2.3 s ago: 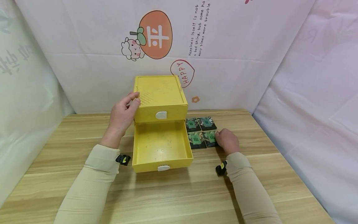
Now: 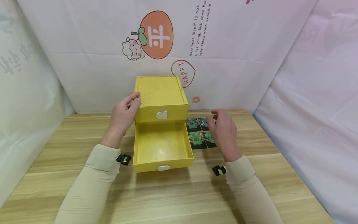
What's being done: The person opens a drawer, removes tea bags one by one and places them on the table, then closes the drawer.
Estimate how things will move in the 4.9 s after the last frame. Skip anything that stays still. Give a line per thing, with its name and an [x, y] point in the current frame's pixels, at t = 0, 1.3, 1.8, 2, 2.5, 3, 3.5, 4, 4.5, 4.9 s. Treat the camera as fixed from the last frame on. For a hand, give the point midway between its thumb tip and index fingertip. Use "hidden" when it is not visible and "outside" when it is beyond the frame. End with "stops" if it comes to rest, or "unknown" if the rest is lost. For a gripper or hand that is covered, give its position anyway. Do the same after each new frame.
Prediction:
yellow drawer with white handle: [163, 149] [163, 149] [163, 149] [163, 148] [163, 149] [163, 148] [162, 141] [162, 136] [159, 133] [158, 131]
right hand: [213, 114] [177, 138] [162, 161] [162, 165] [165, 166] [168, 164] [169, 152] [166, 145] [164, 137] [164, 130]

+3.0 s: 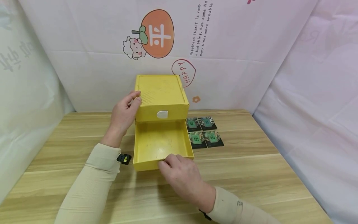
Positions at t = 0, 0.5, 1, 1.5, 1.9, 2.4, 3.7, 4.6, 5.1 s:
yellow drawer with white handle: [163, 147] [163, 141] [162, 135] [160, 133] [159, 130] [158, 128] [158, 127] stops
right hand: [168, 163] [169, 152] [166, 144] [165, 136] [164, 130] [166, 126] [164, 130] [165, 139] [166, 140]

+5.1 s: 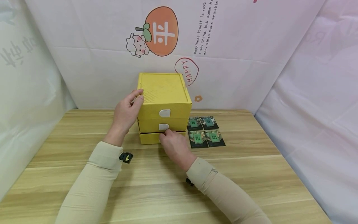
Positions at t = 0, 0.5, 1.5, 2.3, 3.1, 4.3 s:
yellow drawer with white handle: [158, 139] [159, 140] [160, 144] [163, 149] [164, 154] [164, 158]
right hand: [168, 139] [167, 142] [169, 150] [172, 160] [173, 169] [172, 174]

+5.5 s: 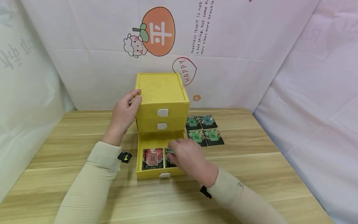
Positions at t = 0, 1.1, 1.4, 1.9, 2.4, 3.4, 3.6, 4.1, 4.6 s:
teal and black tea bag: [169, 158] [171, 157] [171, 157] [171, 157] [171, 156] [174, 145] [177, 141] [194, 134] [200, 141]
right hand: [172, 152] [176, 155] [177, 157] [178, 158] [177, 158] [176, 142] [180, 136] [199, 128] [208, 138]

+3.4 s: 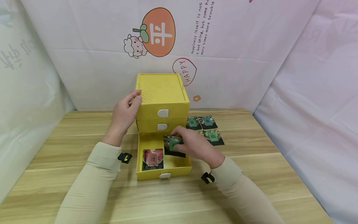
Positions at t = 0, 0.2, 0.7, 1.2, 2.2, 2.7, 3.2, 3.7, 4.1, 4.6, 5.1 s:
teal and black tea bag: [174, 146] [177, 141] [194, 135] [200, 142] [202, 157] [202, 158] [203, 159] [203, 159] [203, 159] [202, 156] [202, 156]
right hand: [176, 142] [180, 137] [199, 129] [208, 138] [209, 150] [210, 151] [211, 153] [211, 154] [211, 153] [204, 144] [189, 141]

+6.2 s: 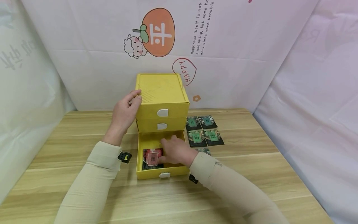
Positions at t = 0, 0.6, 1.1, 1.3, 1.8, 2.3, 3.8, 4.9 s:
red and black tea bag: [153, 159] [151, 159] [151, 159] [151, 159] [149, 160] [149, 161] [156, 144] [190, 135]
right hand: [163, 154] [160, 158] [160, 159] [160, 159] [160, 157] [158, 157] [162, 142] [195, 130]

